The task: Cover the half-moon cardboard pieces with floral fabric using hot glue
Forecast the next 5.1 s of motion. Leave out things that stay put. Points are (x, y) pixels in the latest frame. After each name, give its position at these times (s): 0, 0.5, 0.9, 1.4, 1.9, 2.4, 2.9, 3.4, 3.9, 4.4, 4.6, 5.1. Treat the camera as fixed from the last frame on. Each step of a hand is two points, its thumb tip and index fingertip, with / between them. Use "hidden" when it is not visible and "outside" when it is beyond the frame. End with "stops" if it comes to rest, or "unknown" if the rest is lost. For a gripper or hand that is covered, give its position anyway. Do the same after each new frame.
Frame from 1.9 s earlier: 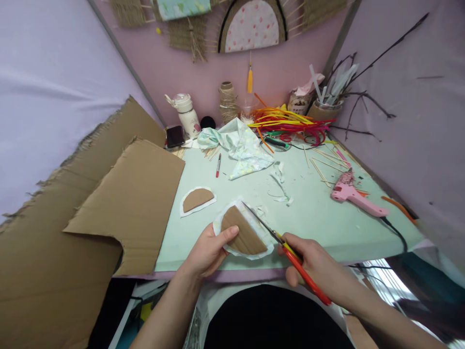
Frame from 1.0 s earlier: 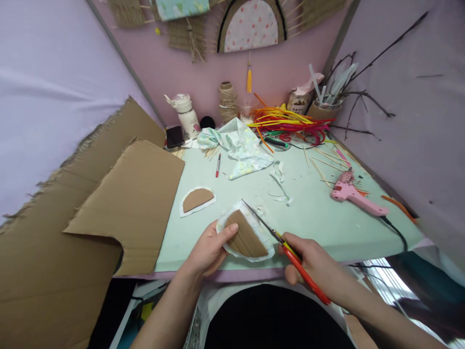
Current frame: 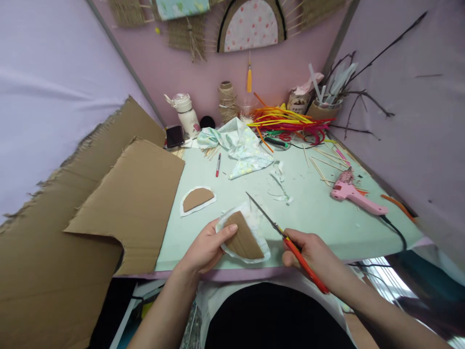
scissors with red and yellow handles: (286, 238) (298, 190) (284, 193) (285, 195) (285, 195) (290, 192) (302, 199) (278, 245) (274, 246) (274, 246) stops
half-moon cardboard with floral fabric: (243, 236) (226, 205) (231, 195) (236, 197) (238, 195) (226, 191) (224, 195) (223, 200) stops
left hand: (236, 225)/(243, 217) (222, 199)/(222, 189) (227, 190)/(228, 179) (237, 192)/(234, 184) (235, 193)/(232, 184) (228, 191)/(224, 179) (225, 197)/(220, 183) (224, 201)/(216, 184) stops
right hand: (280, 256)/(295, 257) (293, 198)/(307, 205) (282, 191)/(279, 192) (242, 187)/(239, 196) (246, 193)/(245, 192) (296, 204)/(301, 204) (301, 214)/(305, 211) (286, 276)/(269, 248) (283, 279)/(266, 251) (277, 277)/(269, 259) (282, 280)/(272, 262) (272, 270)/(273, 265)

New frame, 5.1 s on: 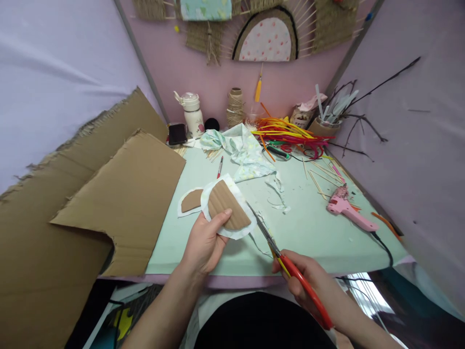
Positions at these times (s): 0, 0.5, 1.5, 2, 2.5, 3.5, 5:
half-moon cardboard with floral fabric: (228, 207) (232, 211) (232, 211) (237, 217) (240, 219) (245, 226) (250, 234)
left hand: (231, 208)/(222, 189) (235, 211)/(225, 192) (235, 211)/(224, 192) (240, 218)/(229, 197) (245, 221)/(233, 201) (237, 218)/(236, 205) (242, 227)/(242, 213)
right hand: (276, 279)/(275, 274) (287, 281)/(268, 267) (274, 279)/(274, 277) (283, 275)/(270, 271) (279, 277)/(271, 274) (296, 280)/(270, 271) (291, 275)/(281, 278)

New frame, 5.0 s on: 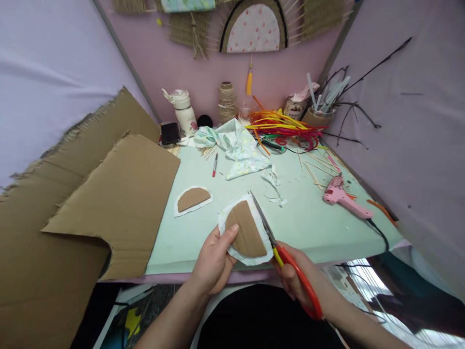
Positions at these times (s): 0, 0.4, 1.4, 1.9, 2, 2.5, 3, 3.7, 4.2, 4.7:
scissors with red and yellow handles: (277, 250) (279, 247) (278, 207) (280, 206) stops
half-moon cardboard with floral fabric: (246, 230) (245, 230) (234, 216) (246, 218) (247, 219) (246, 219) (256, 212) (249, 222) (198, 210) (176, 219)
left hand: (237, 223)/(237, 209) (237, 223)/(238, 210) (234, 215)/(230, 198) (253, 222)/(243, 203) (252, 222)/(244, 203) (251, 222)/(244, 204) (243, 223)/(240, 208) (236, 219)/(233, 206) (191, 211)/(184, 205) (193, 216)/(196, 206)
right hand: (286, 267)/(278, 271) (278, 254)/(275, 265) (283, 213)/(282, 214) (258, 213)/(253, 218) (258, 213)/(253, 218) (258, 213)/(255, 219) (267, 204)/(268, 207) (262, 212)/(261, 211) (290, 222)/(291, 221) (292, 222)/(300, 219)

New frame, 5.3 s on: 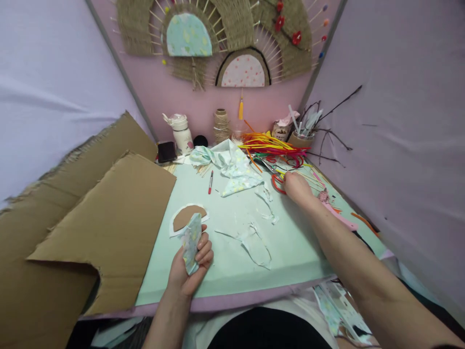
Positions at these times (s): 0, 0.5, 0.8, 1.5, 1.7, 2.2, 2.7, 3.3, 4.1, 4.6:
half-moon cardboard with floral fabric: (192, 243) (195, 243) (197, 244) (234, 245) (253, 243) (257, 218) (260, 216) (261, 216) (255, 210) (264, 215)
pink hot glue gun: (333, 209) (333, 209) (333, 209) (333, 209) (333, 209) (333, 209) (333, 209) (333, 207) (344, 202) (303, 200)
thin fabric scraps: (254, 242) (255, 238) (235, 224) hidden hidden hidden hidden hidden hidden hidden
left hand: (201, 235)/(205, 228) (202, 235)/(206, 228) (202, 234)/(207, 228) (223, 232)/(225, 229) (243, 234)/(245, 226) (187, 213)/(179, 199) (254, 219)/(250, 208) (260, 216)/(251, 211) (258, 205)/(248, 191) (265, 205)/(260, 197)
right hand: (285, 181)/(285, 181) (256, 217)/(254, 219) (233, 245)/(231, 228) (342, 326)/(322, 290) (279, 245)/(272, 226) (267, 214)/(271, 202) (302, 217)/(300, 209) (335, 211)/(338, 205) (329, 207)/(318, 208) (282, 210)/(283, 205)

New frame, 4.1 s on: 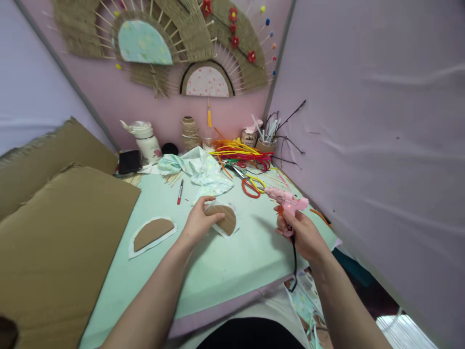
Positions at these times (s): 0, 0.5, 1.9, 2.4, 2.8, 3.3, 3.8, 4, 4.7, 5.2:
scissors with red and yellow handles: (248, 181) (248, 181) (248, 181) (248, 181) (248, 181) (247, 182) (259, 220) (236, 283) (240, 303) (238, 265)
half-moon cardboard with floral fabric: (222, 219) (228, 223) (228, 218) (226, 217) (199, 208) (193, 207) (181, 201) (181, 203) (176, 203) (178, 205)
pink hot glue gun: (289, 205) (257, 205) (243, 222) (258, 213) (287, 210) (280, 219) stops
left hand: (224, 214)/(215, 200) (227, 214)/(225, 205) (229, 217)/(229, 214) (225, 214)/(225, 210) (200, 208)/(197, 203) (194, 207)/(190, 200) (181, 202)/(178, 196) (183, 201)/(180, 196) (178, 202)/(173, 196) (180, 204)/(176, 199)
right hand: (283, 209)/(276, 210) (245, 216)/(248, 210) (243, 227)/(250, 232) (259, 216)/(261, 219) (292, 214)/(299, 212) (246, 186)/(251, 184) (253, 230)/(254, 223) (240, 280)/(248, 287) (247, 313)/(253, 336) (229, 275)/(234, 284)

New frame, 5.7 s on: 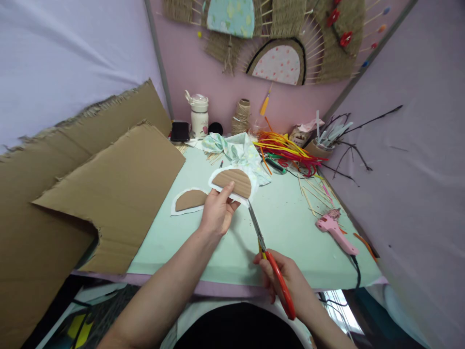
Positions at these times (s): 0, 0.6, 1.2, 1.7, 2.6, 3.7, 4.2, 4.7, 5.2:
scissors with red and yellow handles: (265, 254) (265, 252) (264, 253) (266, 253) (323, 231) (316, 213) (299, 269) (288, 263) (288, 265)
half-moon cardboard with floral fabric: (232, 183) (234, 184) (234, 186) (234, 187) (263, 241) (256, 198) (242, 184) (244, 188) (244, 189)
left hand: (235, 181)/(231, 176) (234, 182)/(231, 176) (236, 184)/(232, 177) (235, 184)/(235, 179) (260, 240)/(268, 235) (260, 200)/(263, 198) (243, 186)/(244, 180) (246, 190)/(247, 184) (245, 190)/(246, 185)
right hand: (254, 256)/(257, 269) (254, 258)/(256, 269) (254, 260)/(257, 269) (255, 260)/(262, 272) (298, 236)/(297, 242) (278, 213)/(284, 217) (295, 283)/(279, 278) (276, 270)/(274, 285) (276, 270)/(273, 289)

